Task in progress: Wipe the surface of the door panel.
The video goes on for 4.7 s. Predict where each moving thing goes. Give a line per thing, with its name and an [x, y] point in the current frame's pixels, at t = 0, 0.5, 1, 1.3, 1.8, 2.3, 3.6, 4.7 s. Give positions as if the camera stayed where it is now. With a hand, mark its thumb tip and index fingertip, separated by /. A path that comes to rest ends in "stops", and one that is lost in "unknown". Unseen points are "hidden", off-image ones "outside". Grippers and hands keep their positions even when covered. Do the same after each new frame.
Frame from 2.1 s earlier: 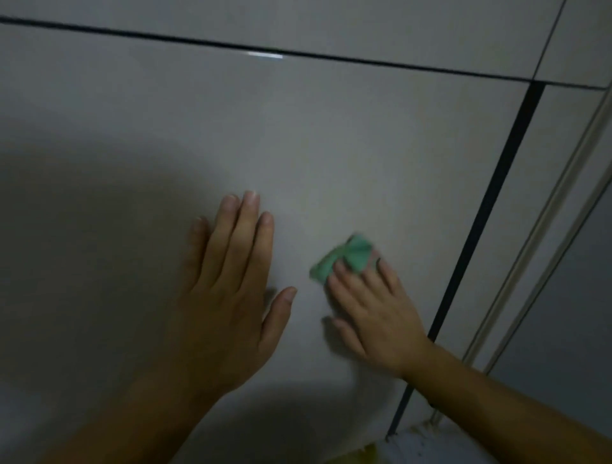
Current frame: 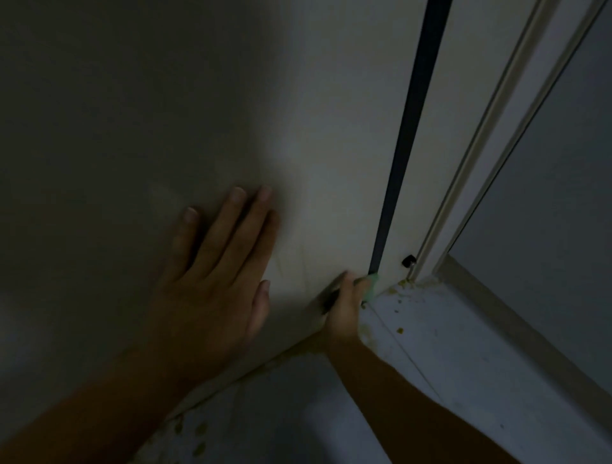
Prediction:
green and pink cleaning cloth: [361, 287] [336, 283] [300, 278] [287, 227] [232, 199] [145, 224] [174, 257] [261, 351]

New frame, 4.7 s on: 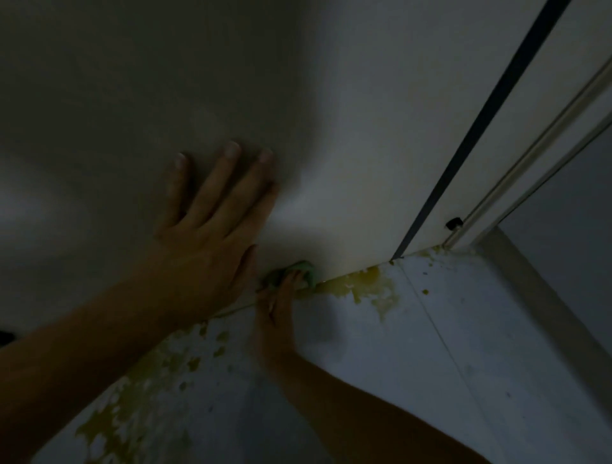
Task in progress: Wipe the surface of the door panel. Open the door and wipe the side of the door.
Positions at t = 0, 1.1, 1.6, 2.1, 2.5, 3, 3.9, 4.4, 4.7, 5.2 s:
green and pink cleaning cloth: [295, 276] [348, 238] hidden hidden hidden hidden hidden hidden hidden hidden
left hand: [254, 234]/[265, 174] [267, 254]/[268, 193] unknown
right hand: [263, 288]/[290, 266] [357, 223]/[364, 225] unknown

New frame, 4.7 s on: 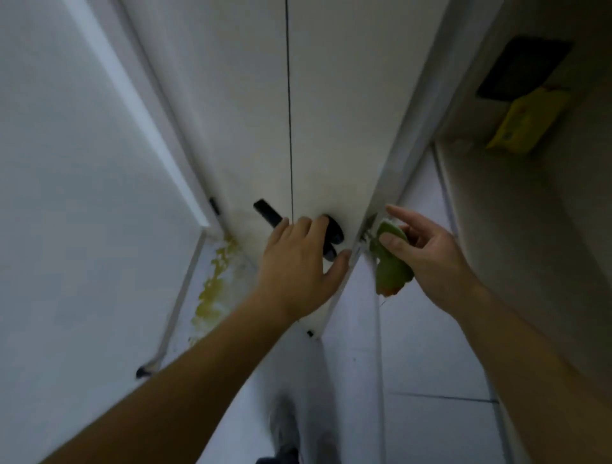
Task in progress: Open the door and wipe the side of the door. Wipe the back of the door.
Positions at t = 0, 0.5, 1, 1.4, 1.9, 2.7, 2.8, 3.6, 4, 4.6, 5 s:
green and pink cleaning cloth: [390, 260] [263, 345] [87, 353] outside outside outside outside outside outside outside outside
door with black lever handle: [273, 163] [196, 274] outside outside outside hidden hidden hidden hidden hidden hidden
left hand: [344, 249]/[326, 231] [204, 345]/[182, 308] outside outside outside outside outside outside outside outside unknown
right hand: [387, 239]/[385, 207] [239, 325]/[224, 291] [59, 335]/[50, 330] outside outside outside outside outside outside outside outside

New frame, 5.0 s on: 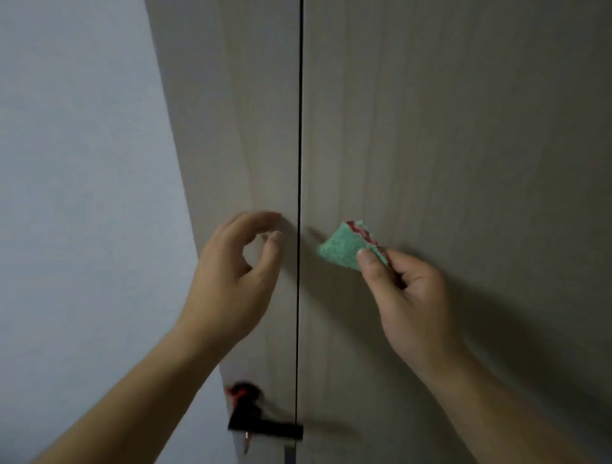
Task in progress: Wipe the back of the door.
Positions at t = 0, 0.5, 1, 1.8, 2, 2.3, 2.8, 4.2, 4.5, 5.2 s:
left hand: [278, 234]/[284, 213] outside outside outside outside outside outside outside outside outside

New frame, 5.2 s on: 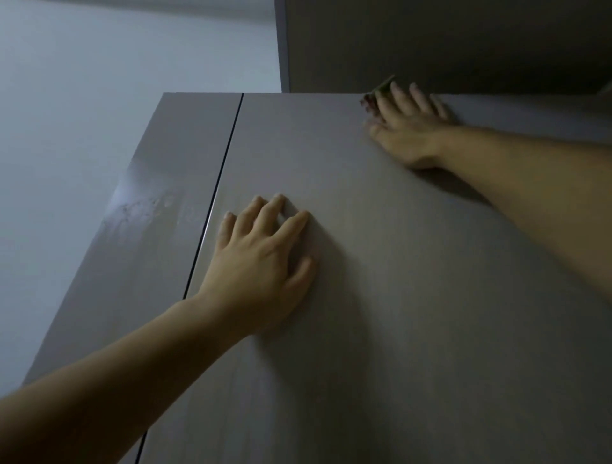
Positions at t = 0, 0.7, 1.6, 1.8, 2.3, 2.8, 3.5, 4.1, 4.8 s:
green and pink cleaning cloth: [379, 98] [364, 141] [432, 99] [398, 152] [472, 104] [484, 109] [556, 105] [603, 150] outside
left hand: [316, 254]/[306, 203] [315, 256]/[305, 204] [438, 260]/[410, 201] [437, 260]/[410, 206] [433, 259]/[405, 209] [503, 266]/[465, 210] [601, 264]/[539, 211] outside/[560, 223] outside/[565, 222]
right hand: [369, 116]/[381, 89] [365, 167]/[365, 129] [422, 123]/[428, 94] [410, 180]/[391, 138] [468, 128]/[466, 99] [475, 135]/[475, 102] [550, 123]/[550, 93] outside/[585, 134] outside

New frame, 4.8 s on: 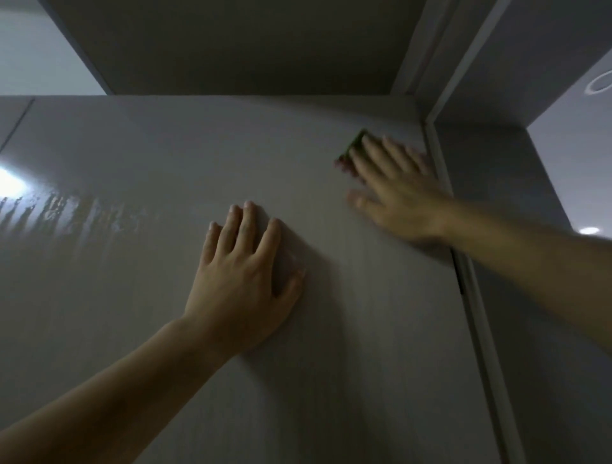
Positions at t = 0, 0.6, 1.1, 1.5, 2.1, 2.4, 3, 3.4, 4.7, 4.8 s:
green and pink cleaning cloth: [358, 155] [381, 181] [364, 201] [342, 216] [267, 274] [283, 211] [294, 349] [178, 301] [39, 271] [87, 207]
left hand: [304, 269]/[276, 213] [285, 306]/[277, 251] [273, 314]/[273, 249] [237, 362]/[246, 298] [211, 362]/[215, 287] [185, 359]/[191, 296] [195, 357]/[197, 294] [80, 357]/[108, 294] outside outside
right hand: [347, 194]/[353, 148] [373, 222]/[381, 173] [336, 254]/[359, 199] [328, 263]/[344, 209] [261, 341]/[263, 273] [262, 261]/[280, 208] [274, 424]/[275, 344] [156, 371]/[170, 302] [19, 326]/[52, 265] [67, 244]/[99, 200]

